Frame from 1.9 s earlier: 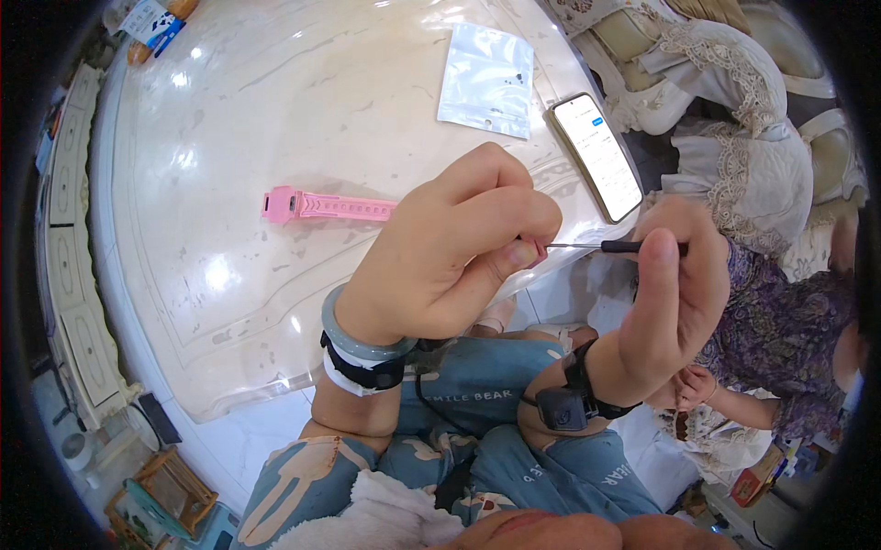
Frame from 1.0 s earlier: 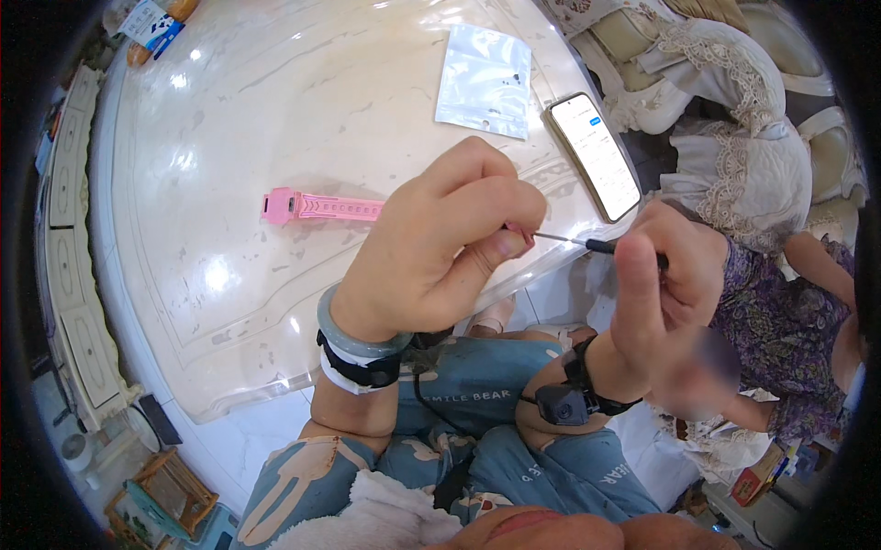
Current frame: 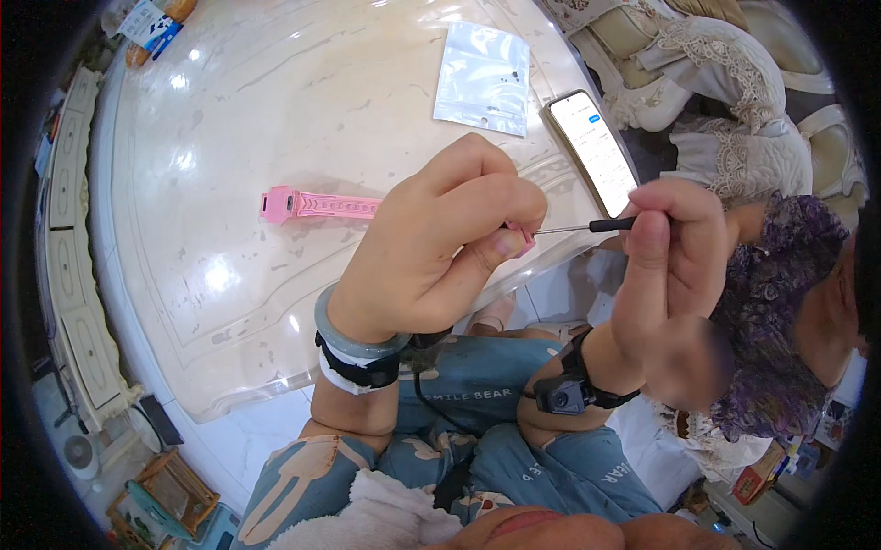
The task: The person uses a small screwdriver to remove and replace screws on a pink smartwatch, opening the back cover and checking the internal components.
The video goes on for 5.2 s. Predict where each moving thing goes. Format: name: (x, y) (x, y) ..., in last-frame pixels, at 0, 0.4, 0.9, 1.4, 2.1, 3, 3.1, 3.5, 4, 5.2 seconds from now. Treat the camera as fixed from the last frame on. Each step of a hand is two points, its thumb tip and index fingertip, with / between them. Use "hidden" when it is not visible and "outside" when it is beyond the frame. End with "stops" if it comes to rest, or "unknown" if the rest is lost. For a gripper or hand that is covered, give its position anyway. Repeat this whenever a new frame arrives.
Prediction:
small black screwdriver: (604, 225) (591, 228) (597, 232) (590, 236) (597, 235) (605, 246) (604, 250) (599, 247) (610, 250) (616, 251)
pink smartwatch body: (520, 238) (507, 223) (518, 229) (511, 228) (518, 235) (524, 240) (523, 240) (520, 242) (526, 248) (535, 257)
left hand: (509, 241)/(516, 229) (496, 226)/(520, 214) (506, 237)/(518, 224) (501, 234)/(527, 219) (508, 247)/(516, 231) (516, 250)/(523, 234) (513, 249)/(520, 232) (507, 247)/(530, 229) (516, 257)/(522, 240) (524, 264)/(537, 251)
right hand: (643, 217)/(640, 221) (608, 221)/(612, 228) (613, 213)/(618, 224) (600, 239)/(611, 232) (596, 247)/(606, 223) (610, 248)/(623, 233) (611, 245)/(621, 237) (622, 244)/(617, 253) (632, 251)/(657, 228) (628, 242)/(639, 249)

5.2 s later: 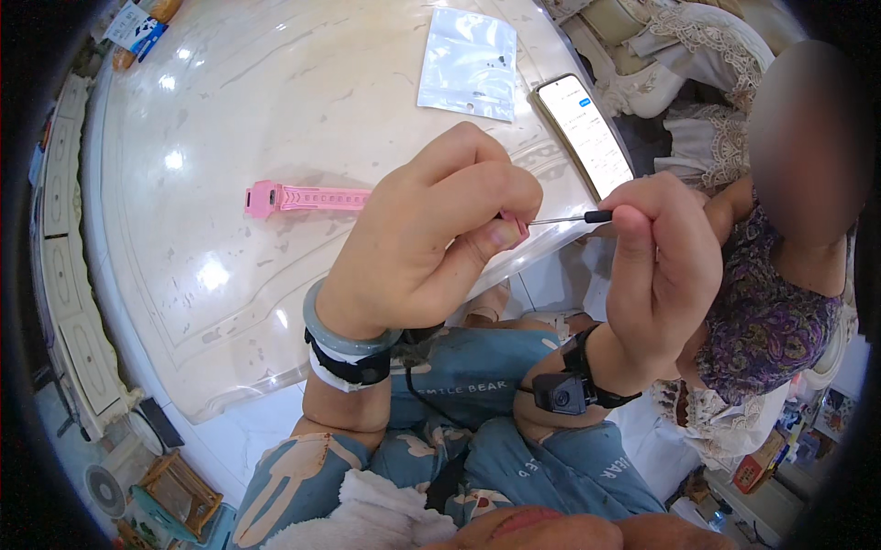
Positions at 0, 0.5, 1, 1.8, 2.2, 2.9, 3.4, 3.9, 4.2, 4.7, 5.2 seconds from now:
small black screwdriver: (596, 216) (600, 218) (579, 195) (594, 210) (633, 185) (644, 199) (608, 172) (550, 175) (522, 178) (483, 182) (542, 167)
pink smartwatch body: (513, 223) (514, 218) (490, 194) (504, 210) (482, 197) (466, 183) (445, 163) (403, 126) (385, 114) (412, 149) (487, 142)
left hand: (503, 231)/(515, 217) (511, 230)/(527, 212) (488, 202)/(507, 186) (503, 219)/(517, 201) (492, 210)/(502, 183) (493, 209)/(480, 156) (448, 158)/(444, 128) (399, 118)/(395, 82) (365, 108)/(377, 82) (383, 118)/(416, 101) (287, 213)/(263, 147)
right hand: (607, 206)/(619, 213) (632, 209)/(618, 210) (612, 193)/(623, 176) (603, 200)/(619, 215) (653, 183)/(644, 195) (674, 205)/(652, 191) (567, 162)/(562, 165) (566, 135)/(533, 121) (553, 140)/(513, 128) (443, 169)/(449, 147) (487, 155)/(497, 136)

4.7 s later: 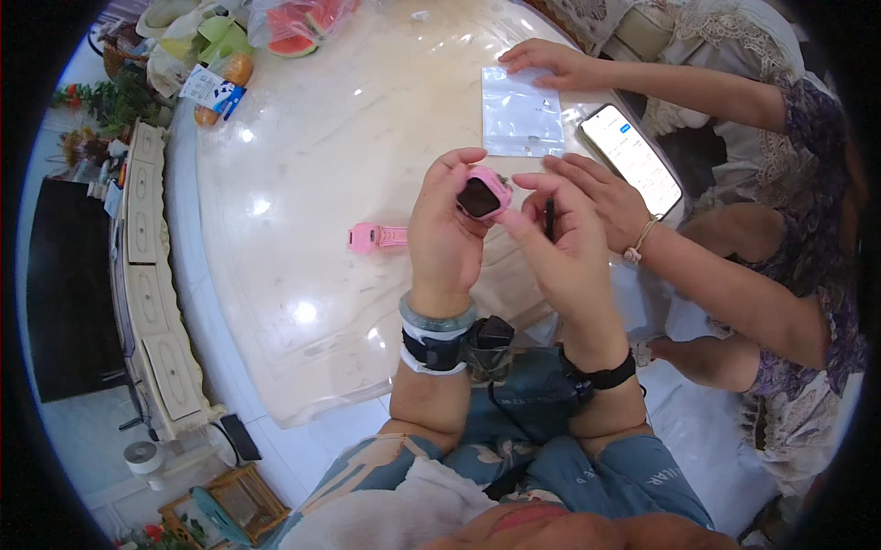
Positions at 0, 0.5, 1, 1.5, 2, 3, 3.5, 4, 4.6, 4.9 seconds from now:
small black screwdriver: (549, 220) (600, 200) (593, 206) (590, 206) (585, 218) (574, 231) (570, 244) (581, 229) (574, 221) (553, 229)
pink smartwatch body: (482, 195) (548, 182) (540, 194) (538, 198) (528, 208) (516, 214) (512, 235) (528, 216) (522, 208) (507, 202)
pink watch strap: (384, 238) (384, 238) (400, 199) (461, 216) (485, 225) (510, 163) (522, 159) (537, 181) (543, 169) (545, 172)
left hand: (453, 170)/(480, 151) (376, 257)/(349, 201) (401, 221)/(384, 214) (452, 170)/(465, 180) (468, 191)/(505, 179) (515, 246)/(515, 182) (510, 255)/(515, 178) (517, 254)/(521, 188) (508, 236)/(516, 183) (504, 251)/(498, 176)
right hand: (512, 212)/(515, 190) (550, 195)/(557, 175) (547, 204)/(552, 184) (549, 203)/(547, 185) (535, 215)/(541, 188) (527, 216)/(536, 182) (514, 245)/(530, 208) (540, 220)/(538, 197) (566, 203)/(539, 189) (565, 182)/(537, 193)

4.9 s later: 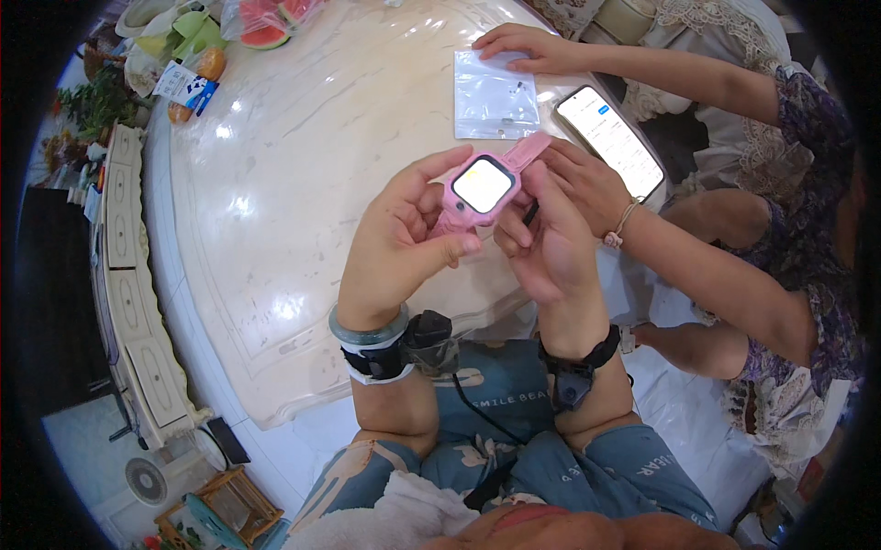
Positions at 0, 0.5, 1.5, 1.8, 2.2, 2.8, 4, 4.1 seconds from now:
small black screwdriver: (530, 214) (503, 222) (489, 221) (511, 209) (507, 228) (500, 220) (513, 214) (509, 203)
pink smartwatch body: (482, 187) (446, 196) (458, 203) (483, 191) (467, 226) (452, 221) (426, 199) (412, 193)
pink watch strap: (520, 154) (496, 182) (412, 208) (430, 224) (436, 236) (425, 250) (448, 171) (435, 164)
left hand: (480, 237)/(473, 161) (447, 235)/(431, 157) (371, 192)/(389, 147) (399, 214)/(423, 166) (431, 218)/(453, 174) (435, 197)/(455, 175) (390, 180)/(431, 166) (374, 179)/(417, 161)
right hand: (542, 166)/(513, 178) (499, 177)/(482, 181) (459, 238)/(437, 201) (470, 233)/(461, 180) (457, 273)/(456, 205) (459, 242)/(468, 178) (478, 213)/(480, 188) (481, 206)/(481, 182)

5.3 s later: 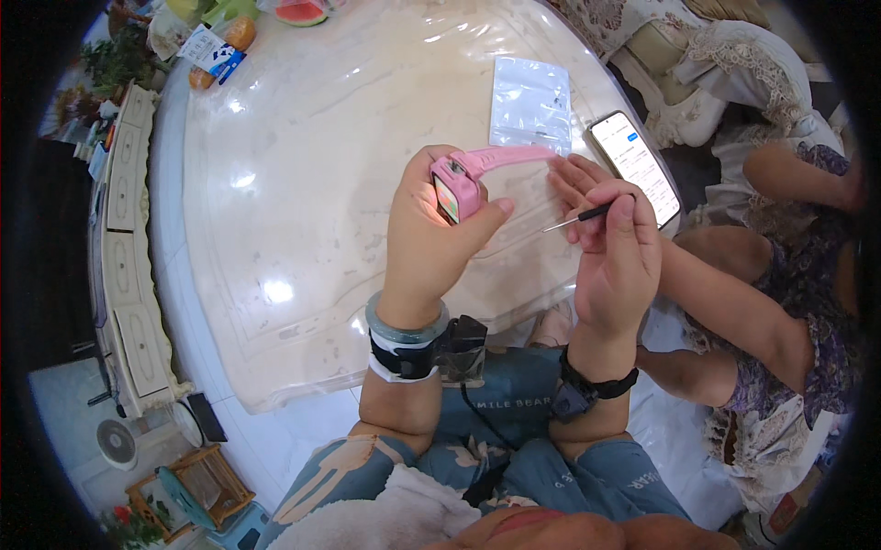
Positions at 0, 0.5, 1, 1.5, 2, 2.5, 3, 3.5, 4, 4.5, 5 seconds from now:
small black screwdriver: (588, 214) (593, 234) (547, 251) (548, 236) (549, 222) (534, 236) hidden hidden hidden (478, 227) (507, 243)
pink smartwatch body: (453, 190) (507, 233) (464, 197) (435, 188) (427, 185) (432, 187) (437, 186) (437, 187) (427, 189) (414, 191) (432, 205)
pink watch strap: (490, 159) (531, 218) (492, 180) (459, 167) (452, 163) (455, 164) (459, 162) (460, 162) (449, 164) (436, 162) (452, 171)
left hand: (503, 212)/(475, 173) (521, 239)/(522, 214) (488, 214)/(481, 179) (469, 199)/(452, 168) (464, 195)/(441, 160) (469, 194)/(449, 165) (476, 190)/(453, 163) (477, 194)/(454, 164) (467, 195)/(445, 164) (458, 195)/(429, 164) (475, 193)/(438, 172)
right hand: (620, 194)/(591, 188) (637, 250)/(602, 226) (555, 216)/(542, 224) (516, 208)/(509, 229) (570, 186)/(537, 208) (545, 192)/(509, 220) (531, 197)/(495, 221) (525, 197)/(489, 224) (521, 201)/(485, 224) (468, 232)/(467, 243) (503, 243)/(487, 257)

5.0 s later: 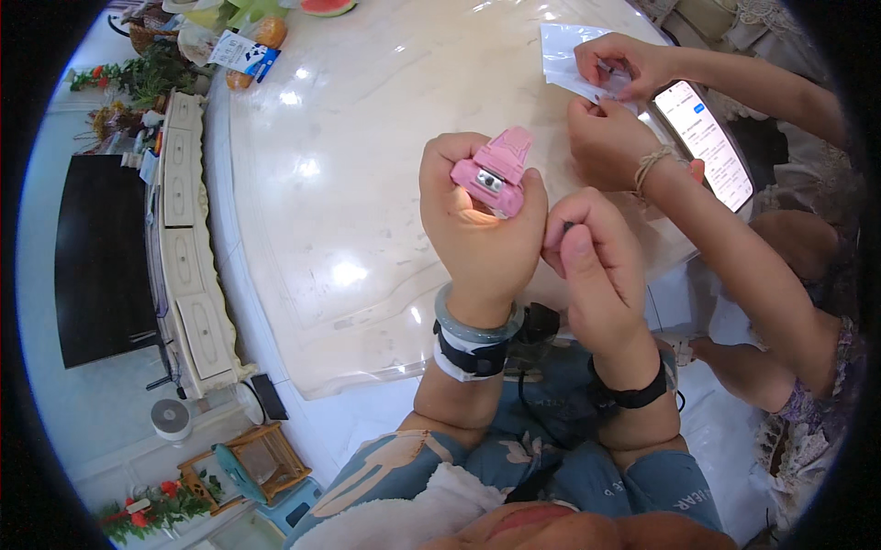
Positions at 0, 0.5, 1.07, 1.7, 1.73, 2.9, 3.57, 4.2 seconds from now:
small black screwdriver: (567, 228) (571, 233) (577, 222) hidden hidden (553, 217) (557, 217) (597, 227)
pink smartwatch body: (487, 188) (499, 218) (510, 197) (488, 178) (495, 174) (490, 178) (493, 179) (532, 181)
pink watch strap: (507, 151) (517, 165) (527, 158) (500, 154) (505, 149) (509, 151) (515, 151) (549, 148)
left hand: (533, 174)/(491, 153) (532, 182)/(503, 175) (541, 178)/(510, 156) (524, 180)/(506, 158) (517, 177)/(500, 155) (515, 177)/(499, 151) (521, 176)/(503, 151) (548, 180)/(537, 152)
right hand: (563, 229)/(547, 243) (570, 235)/(553, 249) (574, 223)/(562, 240) (535, 214)/(525, 166) (530, 212)/(520, 167) (533, 211)/(538, 175) (536, 210)/(540, 174) (564, 222)/(568, 176)

